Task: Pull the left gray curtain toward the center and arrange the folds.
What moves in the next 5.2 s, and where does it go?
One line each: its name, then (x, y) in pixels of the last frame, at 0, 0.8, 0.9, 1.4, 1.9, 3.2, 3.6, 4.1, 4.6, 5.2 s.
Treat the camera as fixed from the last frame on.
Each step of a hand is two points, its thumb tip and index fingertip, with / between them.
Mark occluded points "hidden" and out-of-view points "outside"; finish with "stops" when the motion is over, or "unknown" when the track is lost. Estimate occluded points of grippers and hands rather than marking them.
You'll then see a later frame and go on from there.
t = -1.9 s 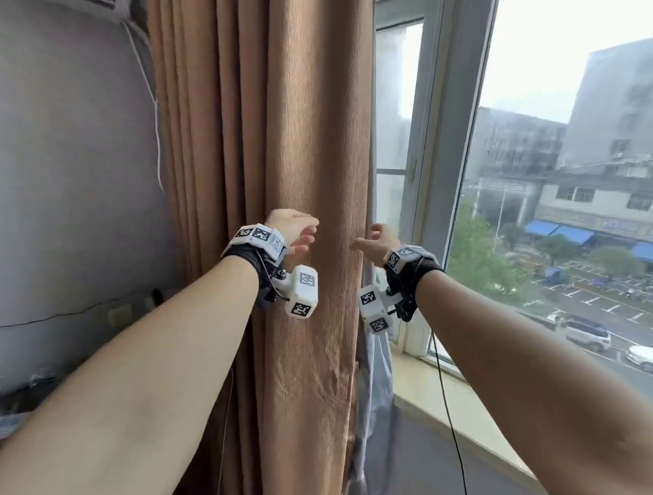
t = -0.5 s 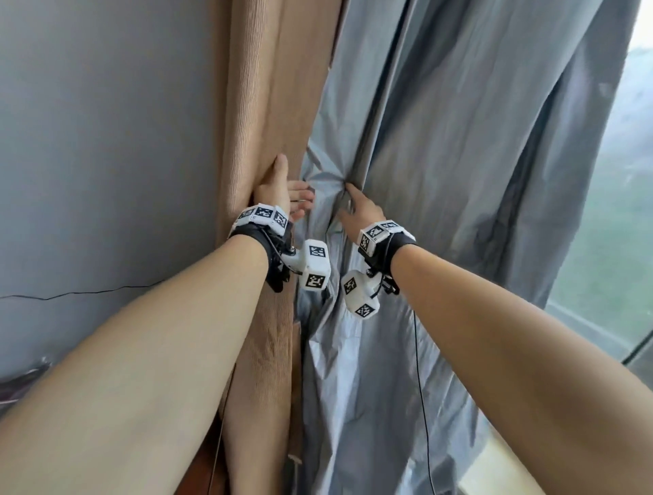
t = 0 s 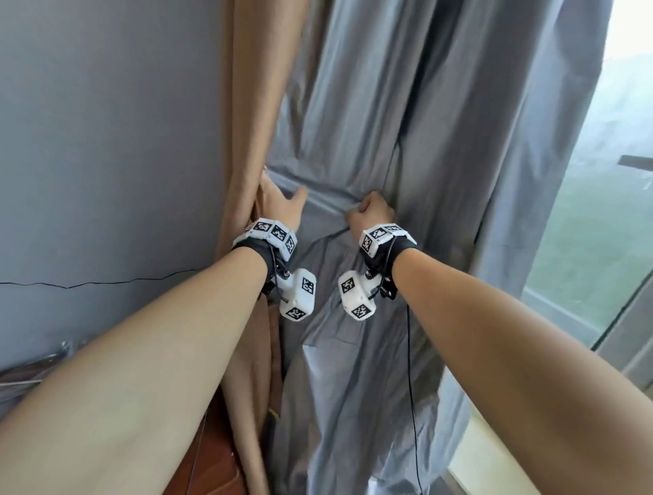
gray curtain: (398, 194) (432, 222) (437, 227) (443, 257) (461, 297) (433, 308) (441, 303) (429, 304) (440, 316) (451, 320)
brown textured curtain: (247, 168) (303, 187) (311, 191) (326, 229) (352, 290) (393, 356) stops
left hand: (301, 186)/(249, 164) (360, 235)/(344, 224) (373, 243)/(357, 250) (387, 323)/(378, 305) (423, 402)/(386, 380) (436, 406)/(401, 359) (423, 384)/(396, 355) (426, 390)/(402, 366) (427, 413)/(396, 354) (437, 410)/(432, 397)
right hand: (356, 210)/(358, 210) (393, 226)/(387, 222) (393, 220)/(395, 209) (394, 305)/(380, 291) (411, 373)/(417, 334) (440, 397)/(438, 401) (433, 378)/(418, 385) (409, 378)/(401, 349) (417, 390)/(421, 393) (437, 371)/(463, 342)

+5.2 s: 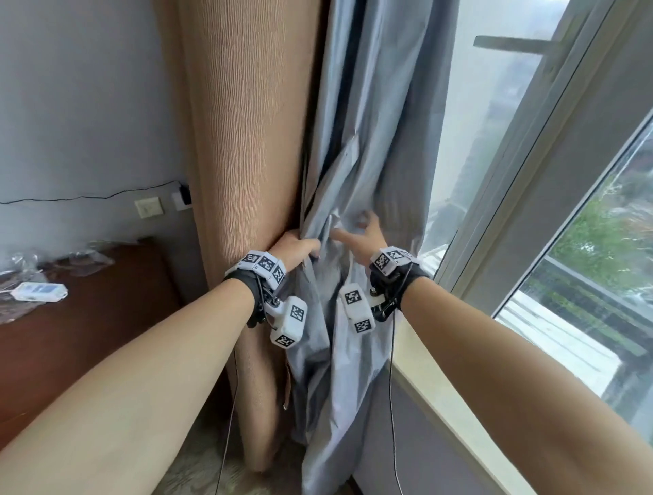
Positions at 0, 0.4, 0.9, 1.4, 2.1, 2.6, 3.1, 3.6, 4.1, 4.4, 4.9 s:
gray curtain: (352, 199) (351, 200) (356, 204) (353, 206) (310, 210) (289, 204) (298, 197) (306, 204) (299, 205) (293, 205) (307, 205)
left hand: (322, 251)/(323, 248) (311, 235)/(307, 226) (327, 240)/(327, 231) (326, 238)/(322, 224) (299, 255)/(298, 241) (298, 251)/(290, 246) (280, 228)/(277, 221) (314, 242)/(312, 227) (312, 262)/(301, 257) (299, 241)/(296, 237) (301, 236)/(296, 228)
right hand: (331, 231)/(360, 215) (345, 237)/(346, 236) (358, 238)/(349, 235) (387, 239)/(392, 227) (334, 250)/(324, 248) (303, 242)/(301, 223) (318, 228)/(328, 225) (313, 232)/(305, 242) (321, 248)/(301, 226) (314, 229)/(320, 235) (326, 236)/(340, 241)

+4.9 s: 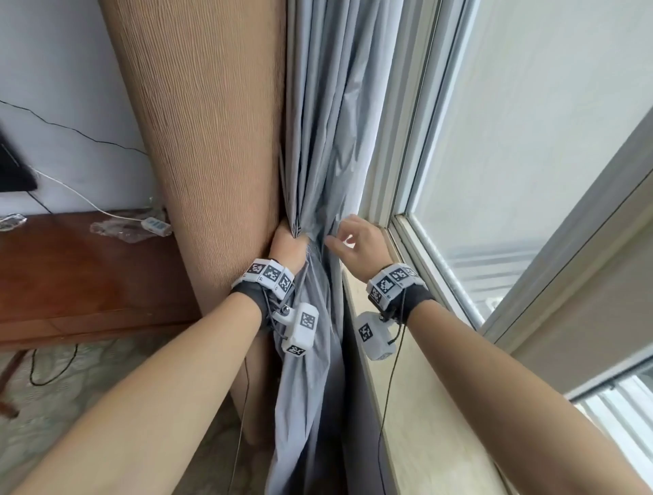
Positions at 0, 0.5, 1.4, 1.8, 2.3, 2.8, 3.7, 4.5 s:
gray curtain: (318, 199) (312, 202) (303, 191) (308, 191) (298, 193) (294, 194) (297, 195) (291, 190)
left hand: (305, 232)/(307, 222) (325, 236)/(313, 231) (303, 233)/(302, 224) (311, 238)/(314, 230) (300, 238)/(307, 222) (293, 243)/(298, 238) (311, 237)/(311, 227) (287, 226)/(289, 213)
right hand: (328, 238)/(342, 247) (315, 239)/(304, 246) (330, 213)/(328, 217) (317, 228)/(318, 231) (330, 225)/(315, 225) (308, 221)/(307, 219) (313, 223)/(291, 230) (327, 219)/(325, 222)

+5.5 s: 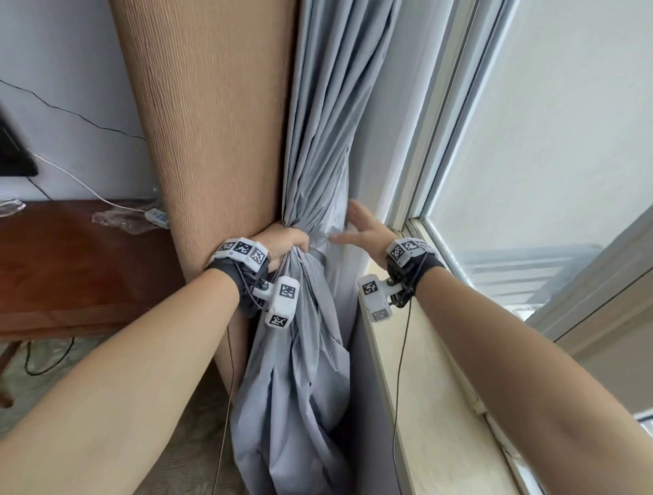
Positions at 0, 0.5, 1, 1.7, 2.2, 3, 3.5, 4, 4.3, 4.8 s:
gray curtain: (312, 199) (312, 197) (319, 202) (312, 197) (330, 205) (307, 200) (325, 202) (313, 200) (311, 200) (321, 206)
left hand: (307, 253)/(309, 247) (311, 225)/(308, 218) (327, 247)/(327, 238) (311, 245)/(312, 234) (343, 259)/(341, 240) (307, 251)/(309, 241) (330, 246)/(326, 230) (306, 241)/(308, 228) (317, 243)/(319, 228) (336, 232)/(332, 226)
right hand: (326, 242)/(337, 207) (335, 234)/(345, 237) (351, 234)/(330, 235) (343, 238)/(352, 236) (340, 234)/(335, 246) (333, 241)/(325, 227) (341, 242)/(332, 238) (344, 219)/(352, 207) (330, 228)/(337, 232) (337, 219)/(324, 235)

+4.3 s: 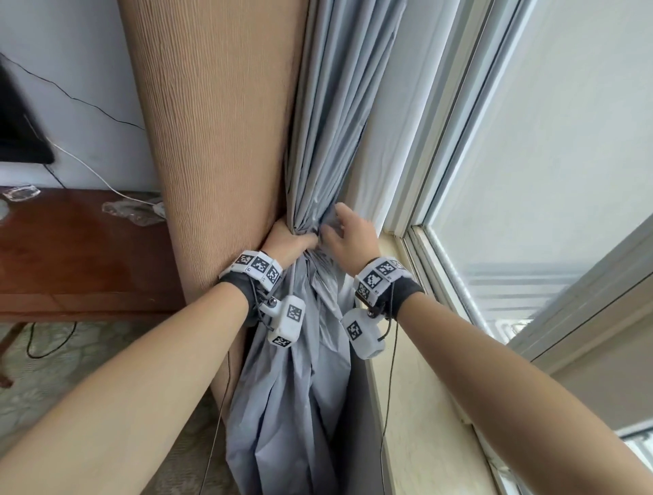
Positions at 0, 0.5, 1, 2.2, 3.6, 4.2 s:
white sheer curtain: (380, 163) (380, 163) (372, 170) (356, 189) (363, 190) (358, 190)
left hand: (315, 242)/(318, 227) (334, 233)/(331, 226) (316, 218)/(313, 211) (324, 238)/(321, 230) (343, 231)/(334, 221) (328, 229)/(323, 224)
right hand: (328, 227)/(335, 232) (335, 219)/(322, 235) (377, 214)/(375, 216) (358, 238)/(343, 238) (356, 223)/(345, 227) (358, 240)/(358, 235)

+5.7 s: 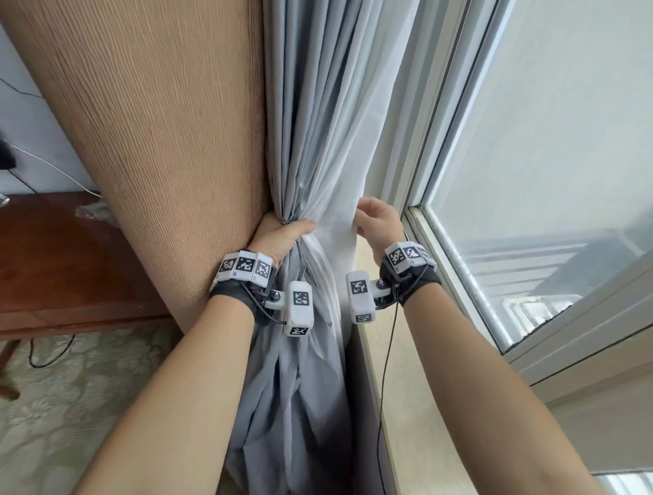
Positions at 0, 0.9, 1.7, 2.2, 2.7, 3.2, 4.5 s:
gray curtain: (292, 199) (296, 197) (302, 198) (306, 197) (284, 201) (318, 217) (323, 203)
white sheer curtain: (343, 179) (342, 180) (343, 180) (347, 177) (332, 178) (355, 194) (358, 184)
left hand: (315, 224)/(309, 216) (321, 227)/(320, 215) (325, 221)/(319, 207) (341, 228)/(331, 218) (318, 242)/(319, 237) (348, 258)/(339, 230) (353, 241)/(346, 215)
right hand: (349, 219)/(345, 212) (354, 216)/(346, 214) (336, 231)/(350, 235) (348, 199)/(335, 217) (340, 218)/(343, 217) (334, 248)/(339, 247) (342, 235)/(343, 235)

